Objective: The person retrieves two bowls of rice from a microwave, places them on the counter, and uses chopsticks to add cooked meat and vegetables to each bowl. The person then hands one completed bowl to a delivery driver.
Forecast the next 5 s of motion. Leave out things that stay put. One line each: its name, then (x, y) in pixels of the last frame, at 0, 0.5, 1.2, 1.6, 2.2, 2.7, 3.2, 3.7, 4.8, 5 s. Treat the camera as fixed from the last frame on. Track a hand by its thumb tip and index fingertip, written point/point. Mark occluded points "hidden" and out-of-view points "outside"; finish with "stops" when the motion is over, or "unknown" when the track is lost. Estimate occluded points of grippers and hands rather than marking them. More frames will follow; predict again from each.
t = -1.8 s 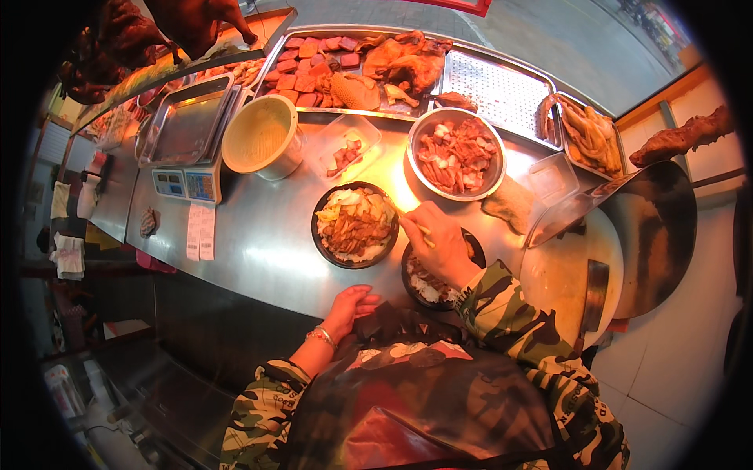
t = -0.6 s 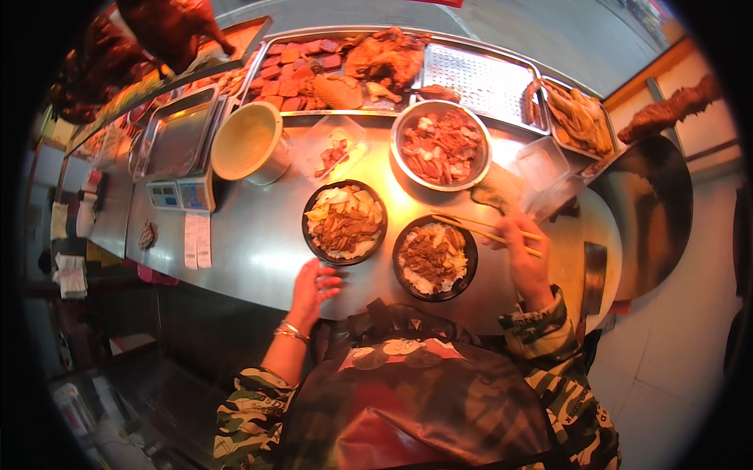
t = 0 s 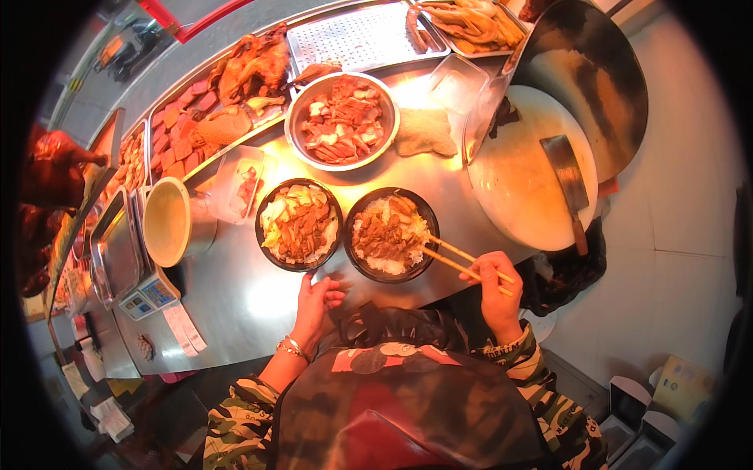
black bowl of rice and meat: (391, 235) (391, 235) (392, 236) (447, 261) (553, 305) (556, 311) stops
pair of wooden chopsticks: (467, 264) (463, 242) (463, 243) (535, 311) (628, 329) (615, 337) (637, 325) (639, 335) (618, 334) (611, 338)
left hand: (326, 278)/(320, 270) (334, 288)/(334, 281) (375, 274)/(379, 258) (414, 304)/(424, 278) (525, 339)/(529, 316) (531, 344)/(533, 318) stops
right hand: (485, 262)/(476, 270) (470, 237)/(469, 242) (466, 240)/(468, 244) (544, 314)/(541, 318) (631, 336)/(630, 334) (620, 341)/(619, 341) (642, 331)/(638, 332) (646, 341)/(639, 341) (627, 335)/(623, 335) (617, 339)/(616, 340)

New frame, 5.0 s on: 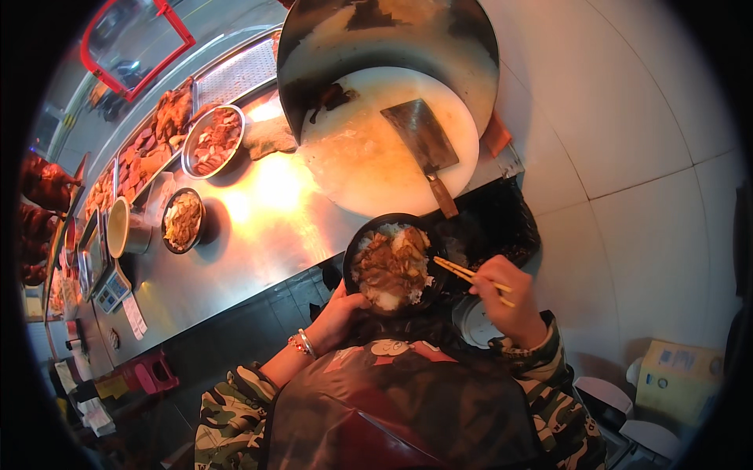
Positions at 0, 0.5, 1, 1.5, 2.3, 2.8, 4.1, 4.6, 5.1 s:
pair of wooden chopsticks: (473, 278) (476, 287) (441, 285) (428, 308) (445, 317) (514, 269) (457, 299) (436, 317) (451, 298)
right hand: (485, 279)/(485, 281) (507, 281)/(500, 289) (461, 286)/(458, 290) (435, 320)/(438, 315) (457, 327)/(459, 325) (539, 277)/(530, 281) (468, 299)/(467, 305) (448, 329)/(449, 324) (469, 295)/(464, 307)

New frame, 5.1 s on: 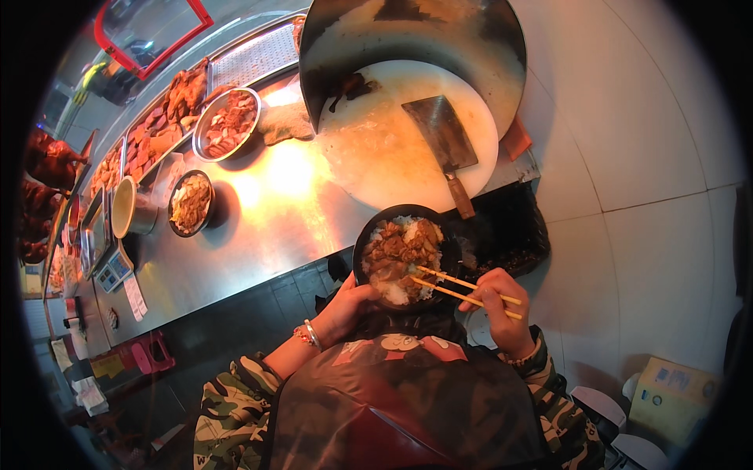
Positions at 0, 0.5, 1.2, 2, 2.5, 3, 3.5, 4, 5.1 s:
pair of wooden chopsticks: (467, 291) (474, 283) (514, 285) (507, 279) (473, 292) (542, 264) (483, 292) (489, 283) (485, 296)
right hand: (485, 289)/(479, 301) (509, 273)/(496, 284) (542, 281)/(531, 293) (560, 269)/(545, 281) (490, 286)/(488, 298) (596, 257)/(578, 267) (515, 283)/(504, 295) (515, 278)/(504, 291) (508, 290)/(498, 301)

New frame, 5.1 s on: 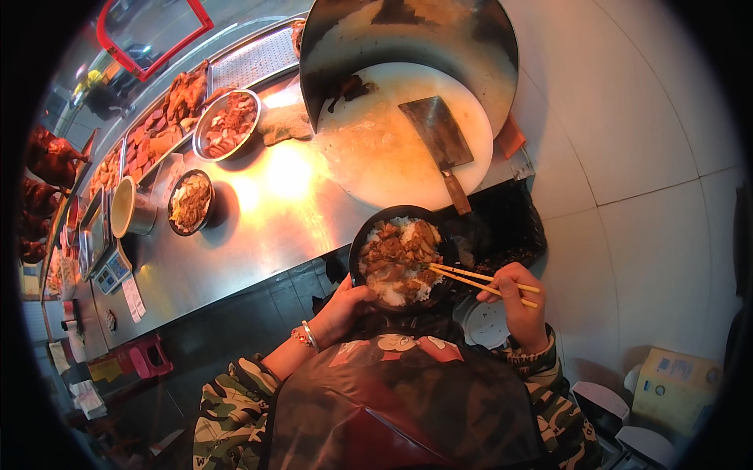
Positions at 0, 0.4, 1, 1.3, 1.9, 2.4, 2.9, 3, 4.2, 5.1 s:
pair of wooden chopsticks: (484, 282) (477, 287) (523, 276) (500, 286) (525, 275) (499, 285) (476, 287) (485, 288) (482, 281) (438, 281)
right hand: (506, 276)/(497, 287) (492, 285)/(487, 294) (567, 269)/(551, 281) (532, 277)/(520, 287) (571, 272)/(557, 281) (535, 279)/(521, 288) (504, 282)/(490, 293) (522, 283)/(506, 293) (505, 286)/(496, 291) (455, 296)/(454, 292)

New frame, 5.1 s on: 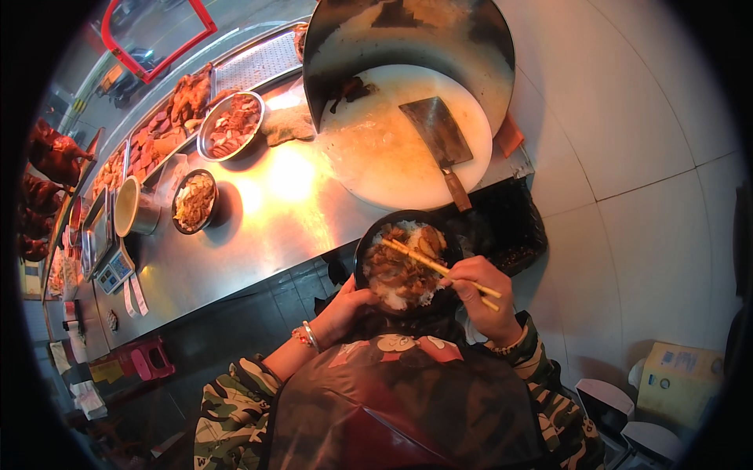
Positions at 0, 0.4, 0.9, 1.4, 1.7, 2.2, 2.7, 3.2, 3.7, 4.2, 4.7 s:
pair of wooden chopsticks: (440, 270) (464, 293) (460, 255) (501, 254) (547, 251) (460, 260) (472, 270) (462, 278) (462, 284) (481, 251) (485, 252)
right hand: (456, 285)/(455, 281) (480, 297)/(476, 299) (491, 244)/(478, 254) (547, 245)/(534, 254) (568, 242)/(558, 248) (482, 261)/(477, 264) (487, 278)/(487, 277) (487, 276)/(478, 282) (494, 268)/(483, 277) (516, 244)/(503, 251) (516, 247)/(501, 255)

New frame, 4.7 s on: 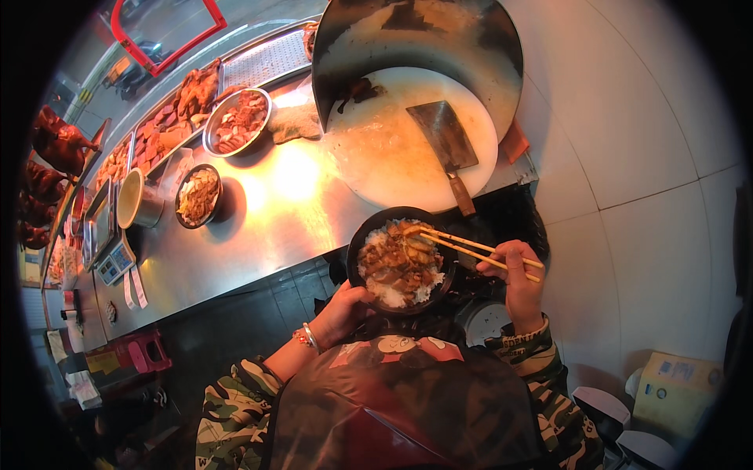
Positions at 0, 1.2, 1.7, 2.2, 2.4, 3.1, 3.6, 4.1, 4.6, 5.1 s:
black bowl of rice and meat: (401, 261) (374, 258) (258, 291) (212, 317) (209, 316) (235, 288) (238, 295) (215, 371) (221, 429) (220, 446)
pair of wooden chopsticks: (480, 251) (459, 251) (293, 267) (227, 284) (227, 261) (246, 247) (233, 257) (194, 341) (193, 416) (182, 433)
left hand: (373, 295)/(380, 277) (354, 299)/(369, 289) (254, 329)/(256, 309) (218, 344)/(221, 338) (217, 346)/(220, 334) (233, 327)/(244, 307) (245, 335)/(248, 319) (237, 396)/(233, 382) (246, 447)/(239, 433) (242, 462)/(236, 448)
right hand: (512, 247)/(496, 255) (507, 239)/(499, 249) (316, 262)/(322, 250) (243, 266)/(243, 255) (237, 211)/(237, 224) (262, 194)/(256, 220) (240, 192)/(239, 217) (166, 294)/(176, 314) (163, 387)/(176, 400) (155, 407)/(168, 418)

